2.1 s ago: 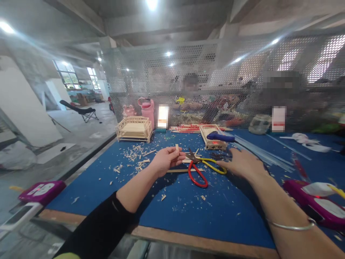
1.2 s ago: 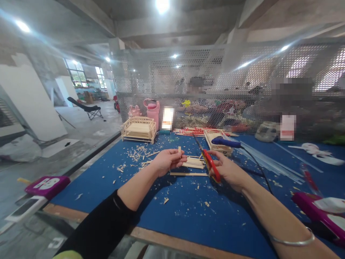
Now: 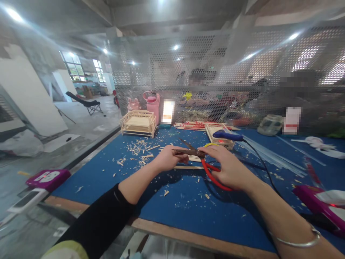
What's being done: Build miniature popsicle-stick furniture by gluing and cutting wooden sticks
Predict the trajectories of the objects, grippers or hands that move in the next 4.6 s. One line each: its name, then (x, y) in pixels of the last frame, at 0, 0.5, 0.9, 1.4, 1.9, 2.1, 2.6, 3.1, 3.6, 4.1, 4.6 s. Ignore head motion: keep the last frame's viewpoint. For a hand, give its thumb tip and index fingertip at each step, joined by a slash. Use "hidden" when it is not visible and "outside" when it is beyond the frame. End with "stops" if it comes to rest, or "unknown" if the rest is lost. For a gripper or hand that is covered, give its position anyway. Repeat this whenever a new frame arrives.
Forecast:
red and yellow handled scissors: (204, 158) (204, 157) (203, 158) (206, 160) (219, 149) (216, 150) (216, 151) (222, 152) (198, 144) (197, 143) (194, 143)
small bundle of short wooden sticks: (183, 151) (188, 148) (183, 151) (188, 151) (178, 145) (180, 145) (157, 133) (159, 135) (172, 143) stops
left hand: (187, 156)/(193, 157) (192, 153)/(192, 158) (189, 156)/(192, 156) (189, 156)/(191, 161) (183, 146)/(182, 149) (184, 148)/(184, 151) (164, 133)/(162, 136) (164, 137)/(163, 138) (175, 145)/(177, 145) (177, 146)/(177, 147) (179, 146)/(177, 147)
right hand: (209, 167)/(197, 151) (204, 164)/(196, 150) (207, 167)/(196, 151) (207, 165)/(195, 154) (217, 154)/(214, 142) (212, 154)/(210, 143) (212, 158)/(208, 146) (220, 159)/(218, 151) (199, 144)/(200, 143) (199, 145)/(199, 143) (196, 145)/(195, 140)

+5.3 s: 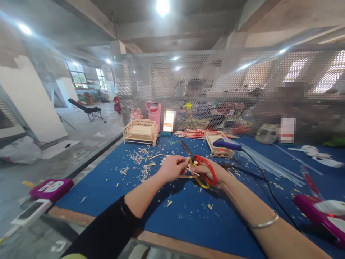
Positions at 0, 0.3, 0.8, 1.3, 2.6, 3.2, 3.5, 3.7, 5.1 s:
red and yellow handled scissors: (198, 165) (199, 166) (204, 160) (199, 162) (228, 161) (204, 162) (202, 164) (205, 162) (207, 161)
small bundle of short wooden sticks: (188, 160) (187, 158) (184, 157) (191, 163) (189, 160) (189, 162) (191, 163) (191, 160) (194, 170)
short wooden stick piece: (191, 172) (191, 173) (193, 161) hidden hidden hidden hidden hidden hidden
short wooden stick piece: hidden hidden hidden hidden (221, 168) (193, 160) (194, 161) hidden hidden
left hand: (192, 163)/(192, 167) (190, 161)/(193, 164) (190, 159)/(190, 161) (194, 166)/(193, 167) (195, 163)/(193, 166) (193, 165)/(197, 165) (197, 166)/(199, 166) (198, 163)/(198, 165) (204, 173)/(200, 177)
right hand: (189, 172)/(187, 165) (187, 170)/(186, 162) (192, 161)/(200, 155) (189, 164)/(192, 154) (222, 172)/(218, 163) (191, 167)/(198, 156) (190, 167)/(196, 156) (191, 166)/(198, 155) (192, 168)/(198, 153)

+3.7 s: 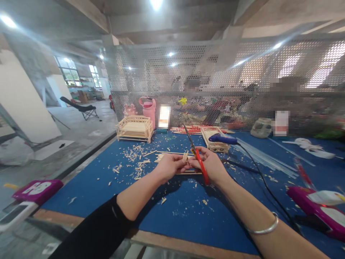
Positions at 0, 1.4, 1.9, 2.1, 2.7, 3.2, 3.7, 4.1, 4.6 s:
red and yellow handled scissors: (198, 157) (201, 156) (205, 161) (201, 163) (201, 168) stops
blue-handled cutting pliers: (229, 162) (229, 162) (229, 162) (229, 162) (230, 162) (192, 138) (196, 139) (200, 150) (194, 154)
small bundle of short wooden sticks: (185, 156) (188, 166) (187, 161) (185, 160) (181, 155) (186, 155) (194, 162) (179, 149) (178, 151)
left hand: (192, 159)/(193, 160) (198, 168)/(195, 173) (196, 165)/(191, 171) (192, 163)/(189, 168) (189, 158)/(186, 164) (192, 158)/(192, 163) (202, 167)/(199, 174) (182, 153)/(183, 156) (182, 155)/(184, 159)
right hand: (186, 162)/(192, 150) (185, 164)/(192, 149) (201, 163)/(202, 155) (204, 159)/(203, 156) (228, 164)/(235, 167) (203, 144)/(208, 151) (201, 170)/(181, 155) (209, 164)/(196, 148) (207, 165)/(193, 150)

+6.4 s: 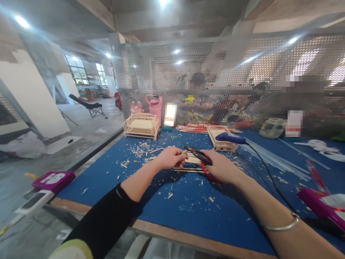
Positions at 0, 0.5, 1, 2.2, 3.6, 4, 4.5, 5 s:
red and yellow handled scissors: (205, 168) (205, 168) (205, 168) (205, 168) (208, 159) (207, 160) stops
blue-handled cutting pliers: (198, 154) (198, 155) (201, 155) (248, 163) stops
left hand: (191, 156)/(185, 161) (187, 155)/(183, 161) (194, 150)/(191, 155) (186, 150)/(188, 151) (193, 155)/(188, 161) (193, 156)/(190, 160) (193, 154)/(189, 159) (193, 157)/(191, 161)
right hand: (203, 163)/(196, 154) (202, 163)/(197, 160) (210, 174)/(200, 171) unknown

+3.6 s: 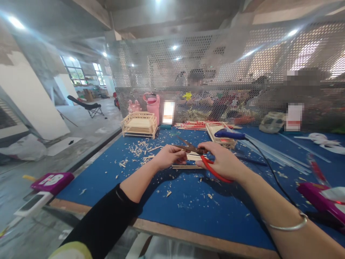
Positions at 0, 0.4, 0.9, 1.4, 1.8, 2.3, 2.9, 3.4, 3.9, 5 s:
left hand: (191, 153)/(186, 159) (191, 154)/(188, 158) (190, 152)/(187, 157) (191, 155)/(189, 159) (191, 153)/(185, 159) (188, 154)/(186, 156) (189, 157)/(190, 158) (186, 158)/(188, 161) (188, 160)/(189, 165) (182, 154)/(181, 160)
right hand: (197, 162)/(196, 150) (197, 163)/(196, 150) (200, 159)/(200, 157) (203, 161)/(198, 158) (202, 158)/(201, 157) (200, 159)/(198, 157) (202, 158)/(199, 154) stops

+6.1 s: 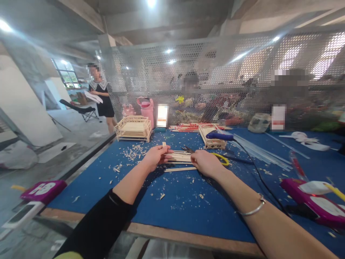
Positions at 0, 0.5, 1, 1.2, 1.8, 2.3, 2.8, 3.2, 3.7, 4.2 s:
small bundle of short wooden sticks: (164, 145) (164, 150) (170, 148) (172, 149) (179, 155) (180, 158) (181, 157) (184, 163) (183, 156) (185, 157)
short wooden stick piece: hidden (193, 163) (188, 148) (188, 150) (183, 154) hidden hidden hidden hidden hidden
left hand: (168, 147)/(170, 148) (167, 152)/(167, 156) (174, 151)/(176, 151) (175, 152)/(179, 152) (182, 159)/(187, 159) (184, 162)/(186, 164) (189, 163)/(188, 165) (185, 162)/(192, 166) (191, 158)/(190, 164) (189, 157)/(189, 164)
right hand: (194, 162)/(193, 165) (196, 163)/(196, 167) (188, 151)/(186, 149) (184, 152)/(183, 154) (180, 158)/(180, 157) (181, 157)/(183, 158) (178, 159)/(176, 161) (181, 156)/(178, 158) (181, 154)/(179, 158) (191, 154)/(179, 150)

